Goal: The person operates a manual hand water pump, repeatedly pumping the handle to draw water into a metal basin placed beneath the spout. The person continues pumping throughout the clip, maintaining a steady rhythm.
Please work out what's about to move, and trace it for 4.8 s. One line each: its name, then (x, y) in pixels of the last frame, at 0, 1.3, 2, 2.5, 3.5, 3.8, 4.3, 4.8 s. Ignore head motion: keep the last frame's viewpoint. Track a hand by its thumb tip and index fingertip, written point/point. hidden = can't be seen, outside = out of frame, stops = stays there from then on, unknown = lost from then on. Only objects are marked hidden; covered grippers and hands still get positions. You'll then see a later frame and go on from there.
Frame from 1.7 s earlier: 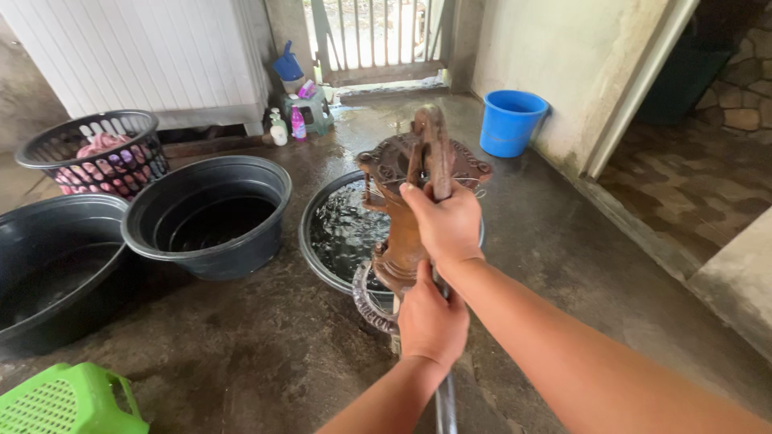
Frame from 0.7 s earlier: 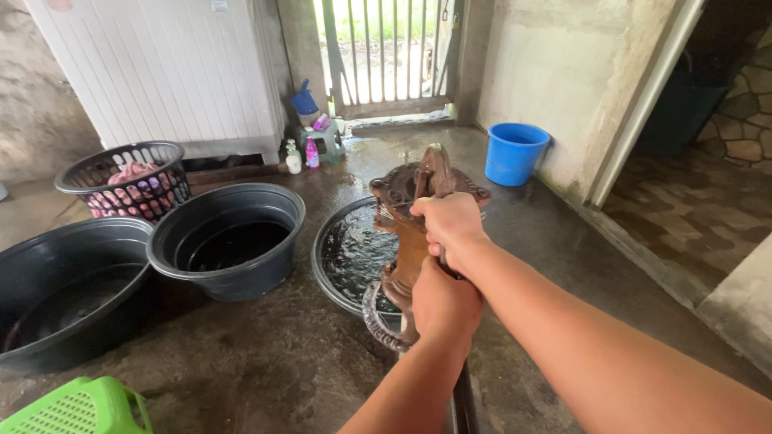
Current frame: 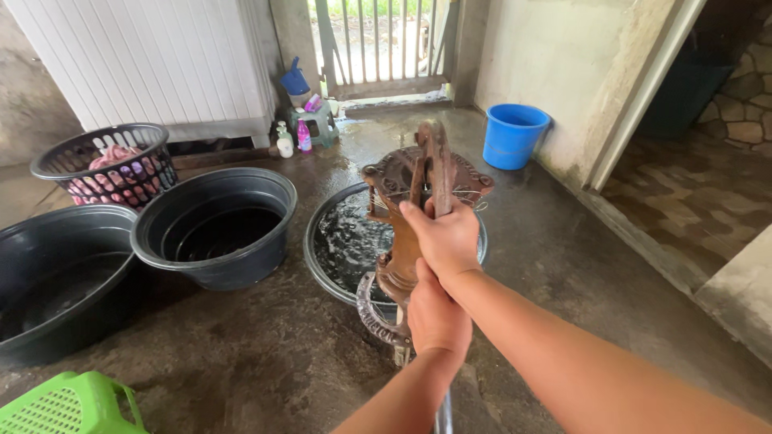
long metal pump handle: (443, 275) (443, 268) (442, 281) (437, 273) (444, 284) (430, 279) (425, 273) (436, 259)
left hand: (465, 273)/(439, 274) (474, 280)/(442, 266) (466, 285)/(438, 271) (453, 299)/(437, 281) (473, 283)/(446, 276) (452, 284)/(427, 271) (438, 284)/(419, 265) (464, 287)/(444, 285)
right hand: (407, 207)/(429, 223) (410, 210)/(423, 211) (419, 217)/(427, 224) (417, 219)/(421, 217) (411, 208)/(425, 227) (407, 215)/(417, 222) (405, 215)/(411, 218) (408, 203)/(418, 208)

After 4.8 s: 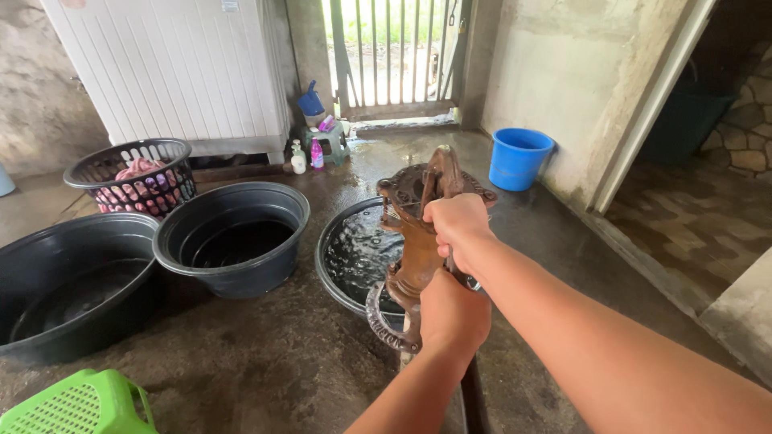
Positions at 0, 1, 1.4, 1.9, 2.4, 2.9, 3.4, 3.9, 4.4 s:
long metal pump handle: (454, 264) (435, 275) (452, 271) (454, 270) (455, 287) (451, 281) (454, 272) (458, 278) (448, 276)
left hand: (479, 289)/(461, 288) (453, 282)/(443, 268) (468, 305)/(463, 297) (477, 282)/(463, 284) (476, 288)/(457, 281) (462, 294)/(440, 274) (470, 293)/(455, 284) (486, 279)/(465, 278) (466, 279)/(454, 273)
right hand: (428, 214)/(437, 218) (423, 226)/(432, 227) (426, 222)/(433, 223) (426, 219)/(436, 221) (426, 215)/(441, 232) (430, 227)/(440, 227) (428, 220)/(440, 221) (430, 219)/(445, 227) (428, 229)/(441, 234)

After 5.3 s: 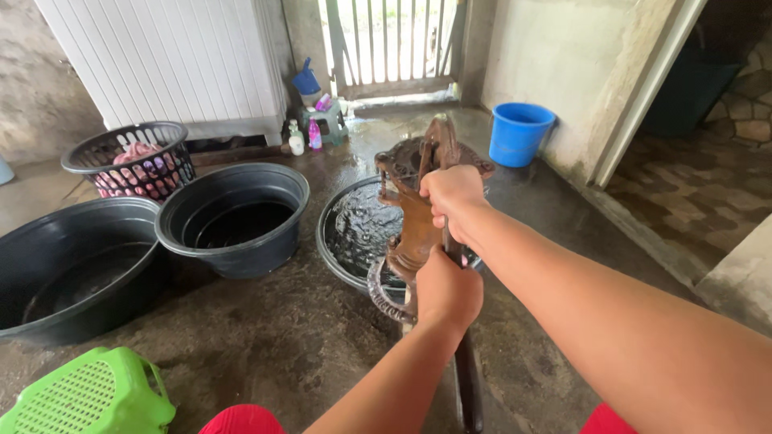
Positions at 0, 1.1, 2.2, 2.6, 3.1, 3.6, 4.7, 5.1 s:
left hand: (464, 261)/(455, 255) (455, 256)/(444, 241) (469, 253)/(460, 260) (459, 244)/(445, 233) (462, 261)/(456, 262) (476, 259)/(469, 259) (474, 281)/(468, 280) (472, 262)/(468, 256)

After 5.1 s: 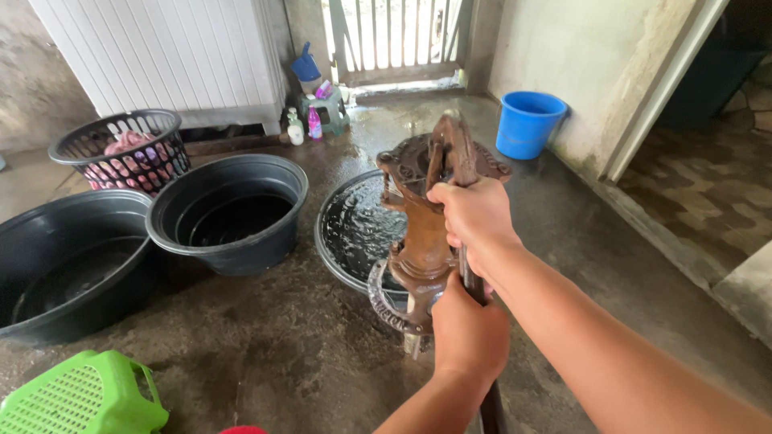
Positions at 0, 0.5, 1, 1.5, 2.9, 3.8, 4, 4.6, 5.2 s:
long metal pump handle: (470, 269) (455, 271) (469, 276) (468, 276) (475, 270) (450, 273) (450, 269) (465, 266) (461, 272)
left hand: (486, 293)/(481, 284) (465, 296)/(454, 276) (489, 310)/(483, 308) (483, 301)/(477, 295) (512, 315)/(495, 307) (458, 291)/(444, 277) (465, 285)/(443, 278) (496, 280)/(468, 282) (487, 265)/(464, 260)

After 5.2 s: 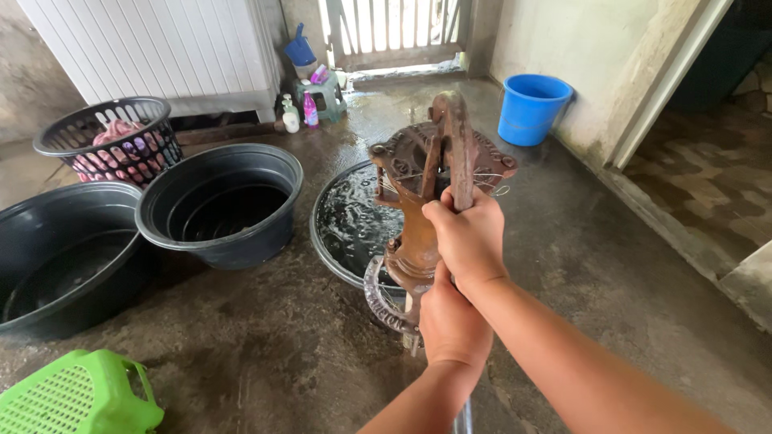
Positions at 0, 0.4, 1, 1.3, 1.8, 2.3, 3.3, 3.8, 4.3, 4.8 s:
long metal pump handle: (461, 282) (448, 271) (476, 274) (467, 282) (458, 285) (462, 280) (461, 285) (454, 277) (474, 279) (468, 290)
left hand: (490, 275)/(465, 267) (468, 270)/(453, 262) (508, 299)/(491, 308) (500, 290)/(479, 289) (478, 291)/(454, 269) (476, 311)/(457, 286) (483, 288)/(462, 276) (470, 293)/(447, 269) (505, 317)/(483, 317) (494, 298)/(471, 297)
right hand: (430, 203)/(444, 211) (424, 211)/(436, 215) (432, 199)/(443, 205) (423, 198)/(446, 207) (426, 205)/(442, 214) (438, 217)/(448, 215) (426, 203)/(447, 212) (432, 208)/(445, 214) (435, 203)/(446, 209) (426, 200)/(452, 216)

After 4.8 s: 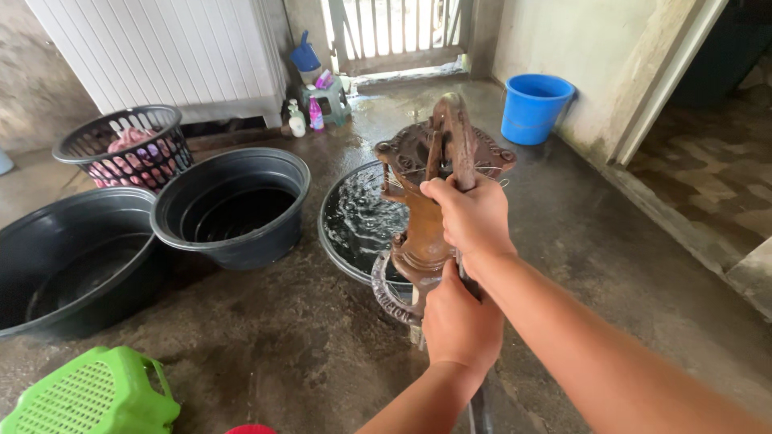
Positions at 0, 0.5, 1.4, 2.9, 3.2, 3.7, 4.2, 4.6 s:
long metal pump handle: (468, 268) (447, 264) (470, 269) (466, 269) (463, 270) (452, 261) (471, 276) (469, 277)
left hand: (493, 274)/(472, 276) (460, 280)/(445, 261) (489, 298)/(475, 283) (483, 297)/(473, 291) (478, 289)/(469, 283) (467, 284)/(447, 266) (518, 316)/(488, 313) (488, 301)/(471, 295)
right hand: (427, 186)/(451, 200) (427, 196)/(436, 203) (429, 184)/(444, 196) (425, 194)/(438, 193) (425, 190)/(449, 201) (426, 198)/(440, 201) (426, 201)/(433, 209) (423, 193)/(443, 199)

